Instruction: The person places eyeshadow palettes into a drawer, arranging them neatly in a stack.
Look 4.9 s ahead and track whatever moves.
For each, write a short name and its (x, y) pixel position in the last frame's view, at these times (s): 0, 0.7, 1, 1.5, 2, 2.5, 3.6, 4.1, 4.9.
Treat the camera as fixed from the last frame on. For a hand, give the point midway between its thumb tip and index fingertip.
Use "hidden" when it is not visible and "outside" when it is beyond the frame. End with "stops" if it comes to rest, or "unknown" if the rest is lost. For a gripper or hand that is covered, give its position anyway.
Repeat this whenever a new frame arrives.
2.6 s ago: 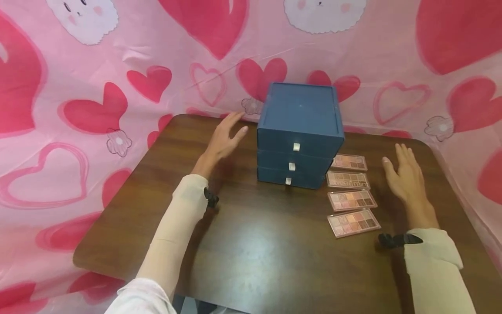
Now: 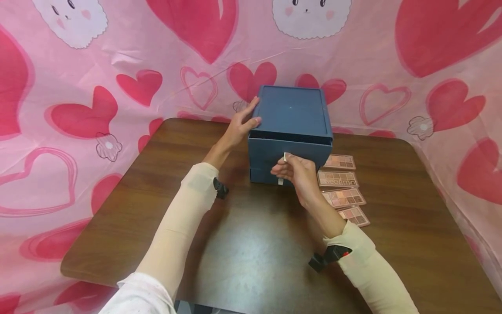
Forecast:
blue plastic drawer with white tab: (289, 150) (288, 156) (288, 161) (289, 163) (289, 166) (291, 159) stops
right hand: (283, 160) (281, 175) (281, 183) (281, 189) (280, 196) (325, 192) (360, 158) (352, 161) (346, 160)

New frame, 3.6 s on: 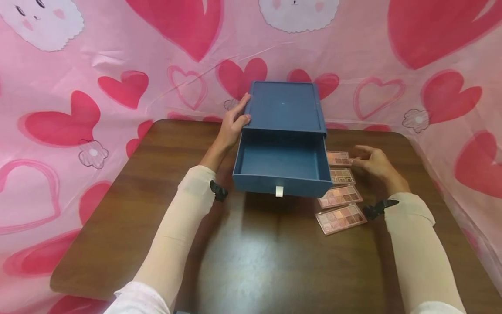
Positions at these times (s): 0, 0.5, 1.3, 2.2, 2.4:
pink eyeshadow palette: (336, 158) (336, 157) (335, 154) (339, 139) (340, 134)
right hand: (356, 154) (347, 157) (342, 157) (351, 143) (356, 138)

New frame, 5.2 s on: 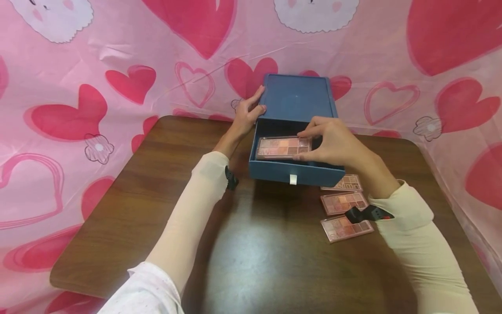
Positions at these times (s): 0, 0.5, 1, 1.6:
right hand: (298, 148) (295, 153) (297, 156) (311, 147)

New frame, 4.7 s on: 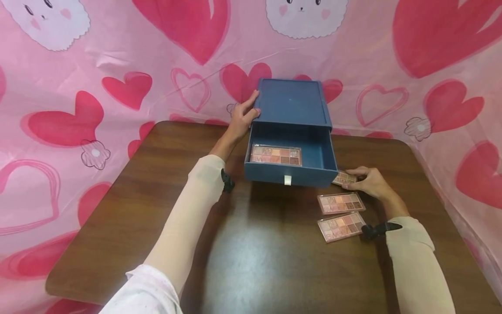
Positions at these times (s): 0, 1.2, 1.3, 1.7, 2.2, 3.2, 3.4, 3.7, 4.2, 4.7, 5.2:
beige eyeshadow palette: (342, 179) (354, 156) (355, 153) (361, 150) (364, 141) (306, 141) (300, 142) (289, 146) (279, 152) stops
right hand: (348, 179) (368, 158) (371, 157) (378, 152) (383, 143) (320, 143) (312, 145) (302, 148) (291, 153) (289, 154) (299, 149)

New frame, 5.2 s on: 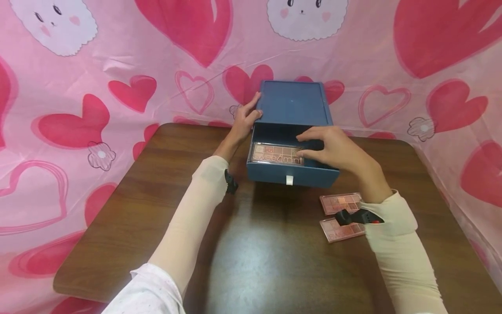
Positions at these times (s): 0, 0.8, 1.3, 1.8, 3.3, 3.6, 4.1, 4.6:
rose eyeshadow palette: (341, 203) (341, 203) (341, 203) (343, 204) (344, 194) (346, 191) (357, 176) (367, 160)
right hand: (300, 149) (354, 161) (358, 185) (353, 200) (356, 198) (360, 194) (371, 179) (386, 166)

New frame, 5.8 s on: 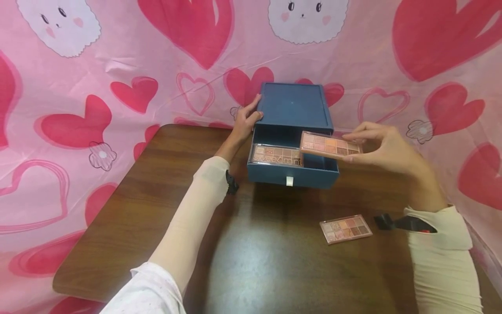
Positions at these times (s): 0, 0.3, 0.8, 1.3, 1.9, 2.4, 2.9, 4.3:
rose eyeshadow palette: (331, 147) (311, 145) (288, 148) (279, 151) stops
right hand: (346, 149) (326, 146) (301, 149) (291, 152) (295, 149) (324, 145) (351, 172) (356, 231)

